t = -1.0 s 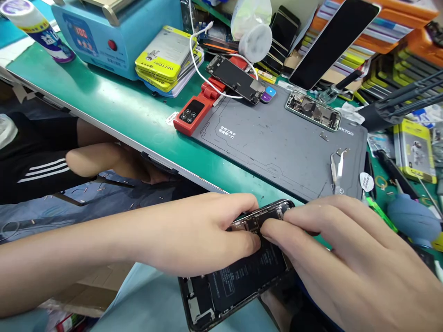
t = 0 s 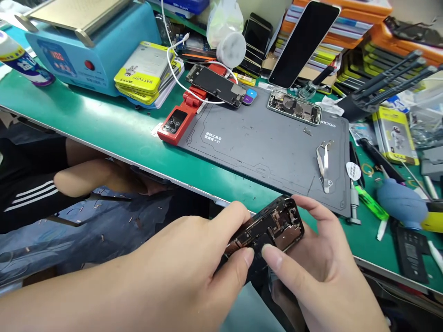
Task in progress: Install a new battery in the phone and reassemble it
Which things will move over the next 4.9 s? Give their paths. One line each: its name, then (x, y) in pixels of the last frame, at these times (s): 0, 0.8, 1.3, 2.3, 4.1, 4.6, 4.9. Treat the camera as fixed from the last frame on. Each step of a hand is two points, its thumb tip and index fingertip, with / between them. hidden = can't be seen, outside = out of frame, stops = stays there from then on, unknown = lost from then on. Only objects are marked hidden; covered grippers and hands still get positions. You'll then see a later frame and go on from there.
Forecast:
opened black phone with exposed battery: (255, 249) (259, 251) (261, 256) (260, 263) (257, 256) (254, 255) (251, 254)
left hand: (253, 250)/(243, 251) (259, 265)/(244, 257) (257, 262)/(247, 257) (249, 266)/(244, 265) (241, 266)/(237, 265) (238, 262)/(234, 262) (239, 254)/(235, 261)
right hand: (266, 238)/(288, 197) (264, 238)/(300, 199) (265, 265)/(299, 205) (269, 247)/(292, 214) (257, 242)/(281, 215) unknown

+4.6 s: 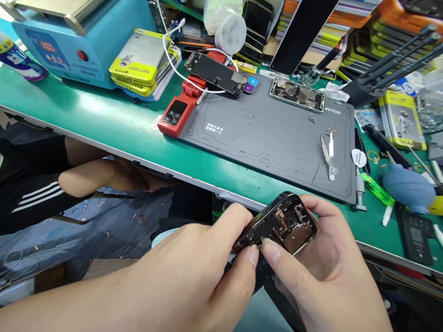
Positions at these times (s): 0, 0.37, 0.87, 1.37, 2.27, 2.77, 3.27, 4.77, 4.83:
opened black phone with exposed battery: (262, 242) (260, 241) (261, 251) (256, 253) (262, 221) (261, 219) (260, 219) (261, 255) (259, 256)
left hand: (247, 249)/(242, 249) (248, 242)/(244, 249) (253, 239)/(246, 251) (248, 235)/(244, 248) (244, 224)/(253, 225) (239, 226)/(254, 213) (234, 227)/(255, 210) (233, 223)/(255, 222) (234, 227)/(251, 227)

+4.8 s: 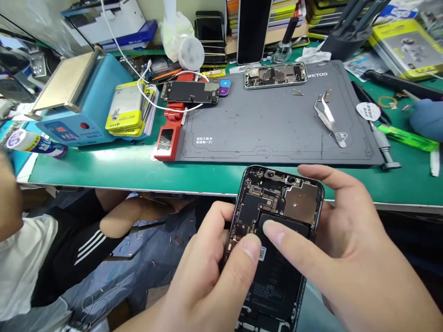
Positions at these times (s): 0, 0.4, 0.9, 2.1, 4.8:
opened black phone with exposed battery: (271, 256) (265, 246) (259, 240) (255, 238) (255, 211)
left hand: (242, 233)/(258, 228) (244, 237)/(255, 222) (247, 233)/(253, 223) (244, 228)/(245, 222) (232, 204)/(239, 208)
right hand: (264, 206)/(292, 169) (259, 218)/(291, 171) (250, 211)/(280, 172) (248, 215)/(269, 173) (249, 198)/(283, 171)

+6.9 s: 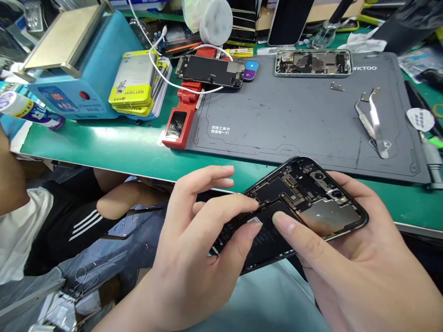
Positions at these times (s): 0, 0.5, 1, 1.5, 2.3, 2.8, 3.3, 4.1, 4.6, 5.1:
opened black phone with exposed battery: (277, 217) (279, 218) (278, 223) (273, 219) (266, 213) (260, 217) (269, 216) (271, 219) (272, 219) (267, 218)
left hand: (236, 213)/(253, 208) (230, 208)/(247, 206) (228, 208)/(246, 203) (230, 209)/(248, 207) (231, 214)/(248, 220) (231, 233)/(246, 235) (246, 222)/(242, 196) (253, 218)/(250, 206) (252, 218)/(247, 205) (250, 221)/(243, 205)

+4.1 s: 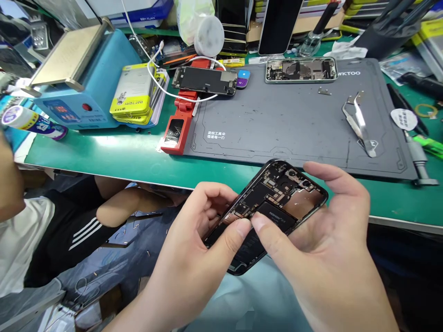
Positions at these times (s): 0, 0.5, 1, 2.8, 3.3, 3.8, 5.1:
opened black phone with exposed battery: (263, 218) (264, 217) (258, 217) (249, 220) (251, 220) (250, 220) (246, 216)
left hand: (247, 218)/(243, 206) (247, 218)/(240, 205) (244, 221)/(236, 205) (239, 218)/(235, 208) (239, 219)/(234, 208) (238, 218)/(233, 208) (235, 219)/(229, 203)

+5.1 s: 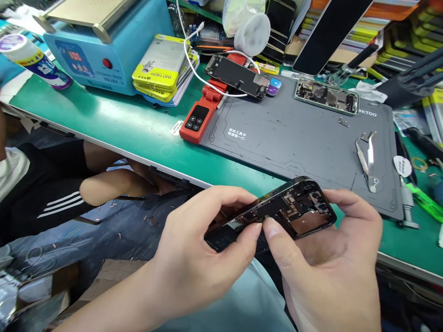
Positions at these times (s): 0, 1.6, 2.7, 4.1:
opened black phone with exposed battery: (269, 221) (268, 221) (268, 223) (285, 171)
left hand: (252, 222)/(255, 205) (249, 222)/(254, 208) (253, 218)/(252, 205) (288, 154)/(263, 146)
right hand: (265, 212)/(320, 192) (267, 212)/(314, 190) (266, 211)/(308, 187) (370, 187)/(357, 175)

